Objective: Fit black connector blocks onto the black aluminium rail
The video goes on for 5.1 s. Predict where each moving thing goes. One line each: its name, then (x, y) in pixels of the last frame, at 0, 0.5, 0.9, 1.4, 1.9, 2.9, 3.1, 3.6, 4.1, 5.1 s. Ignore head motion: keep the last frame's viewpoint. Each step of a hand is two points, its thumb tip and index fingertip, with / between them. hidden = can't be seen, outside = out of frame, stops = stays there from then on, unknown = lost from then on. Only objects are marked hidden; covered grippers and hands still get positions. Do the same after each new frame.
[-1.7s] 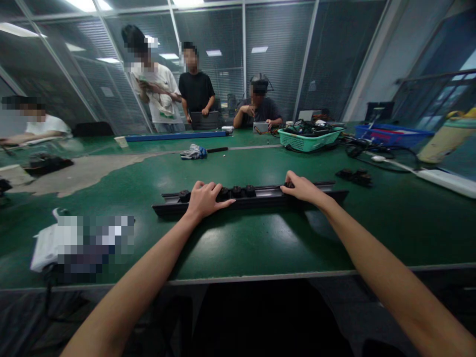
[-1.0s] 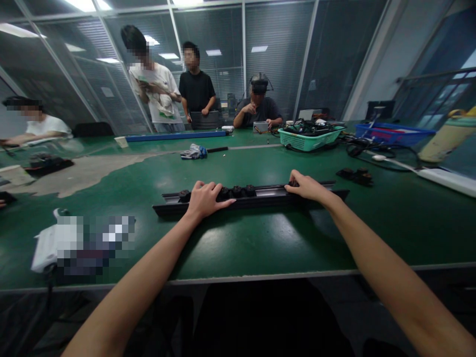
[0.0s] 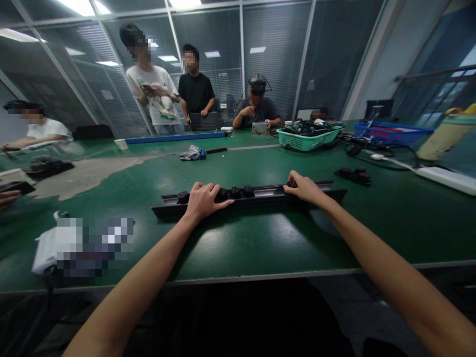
black connector block: (292, 184) (296, 184) (298, 184) (299, 183) (301, 183) (306, 183) (306, 183) (309, 183) (312, 181) (320, 180)
right hand: (284, 188)/(290, 184) (288, 188)/(294, 183) (290, 188)/(296, 184) (292, 187)/(298, 183) (294, 187)/(299, 183) (299, 187)/(305, 183) (299, 186)/(305, 183) (301, 186)/(307, 182) (304, 186)/(310, 182) (313, 185)/(318, 182)

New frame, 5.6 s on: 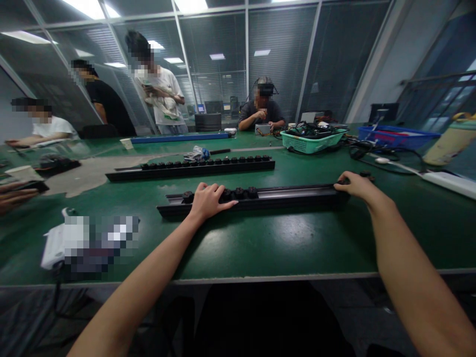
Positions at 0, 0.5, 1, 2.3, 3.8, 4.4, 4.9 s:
black connector block: (343, 182) (358, 187) (379, 194) stops
black connector block: (253, 192) (253, 192) (253, 192) (263, 190) (266, 190) (273, 189) (279, 187)
right hand: (334, 186)/(339, 184) (362, 189)/(374, 186) (263, 189)/(265, 185) (256, 193)/(261, 191) (261, 191)/(264, 188) (268, 191)/(270, 187) (273, 191)/(276, 188)

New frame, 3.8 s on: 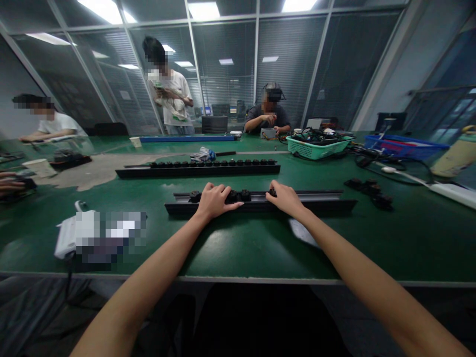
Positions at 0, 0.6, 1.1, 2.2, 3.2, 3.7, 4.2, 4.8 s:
black connector block: (272, 192) (279, 192) (285, 190) (294, 190) (296, 190) (300, 190) (304, 190) (310, 190)
right hand: (267, 194)/(270, 191) (274, 193)/(276, 190) (279, 194)/(281, 191) (285, 193)/(290, 191) (289, 193)/(293, 192) (293, 193)/(296, 191) (296, 194)/(300, 191) (304, 193)/(309, 190)

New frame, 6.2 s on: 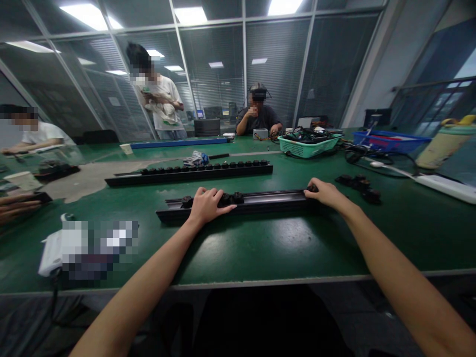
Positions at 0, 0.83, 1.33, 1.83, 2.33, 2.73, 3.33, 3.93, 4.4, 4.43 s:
black connector block: (312, 188) (323, 188) (334, 186) (348, 186) (360, 186) (366, 189) (380, 195) stops
right hand: (304, 192)/(309, 190) (315, 191)/(321, 189) (326, 190)/(331, 189) (340, 189)/(346, 188) (349, 189)/(355, 189) unknown

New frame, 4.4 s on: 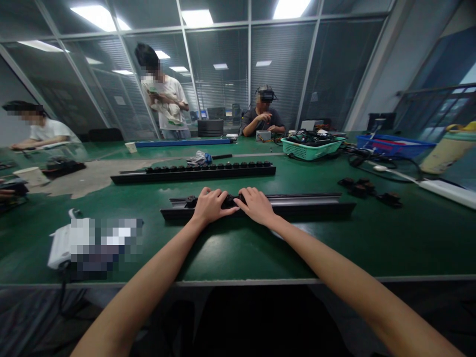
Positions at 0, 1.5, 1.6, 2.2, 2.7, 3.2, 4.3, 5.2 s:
black connector block: (242, 198) (245, 197) (246, 198) (249, 198) (252, 197) (252, 197) (261, 196) (264, 196)
right hand: (235, 201)/(240, 197) (242, 199)/(243, 197) (242, 199)/(244, 197) (245, 198)/(247, 196) (247, 198)/(250, 197) (248, 198)/(251, 196) (256, 199)/(258, 196) (260, 200)/(261, 196)

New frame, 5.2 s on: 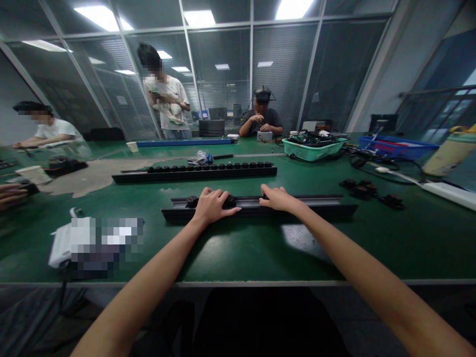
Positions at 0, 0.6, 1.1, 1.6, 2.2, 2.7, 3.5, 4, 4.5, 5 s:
black connector block: (266, 196) (269, 196) (271, 196) (276, 195) (280, 195) (284, 195) (290, 196) (294, 195) (298, 195) (303, 194)
right hand: (261, 201)/(262, 196) (263, 199)/(266, 197) (266, 199)/(269, 197) (270, 200)/(273, 197) (276, 199)/(278, 197) (278, 201)/(281, 197) (282, 199)/(286, 198) (289, 199)/(291, 197) (293, 200)/(296, 198) (297, 200)/(300, 197)

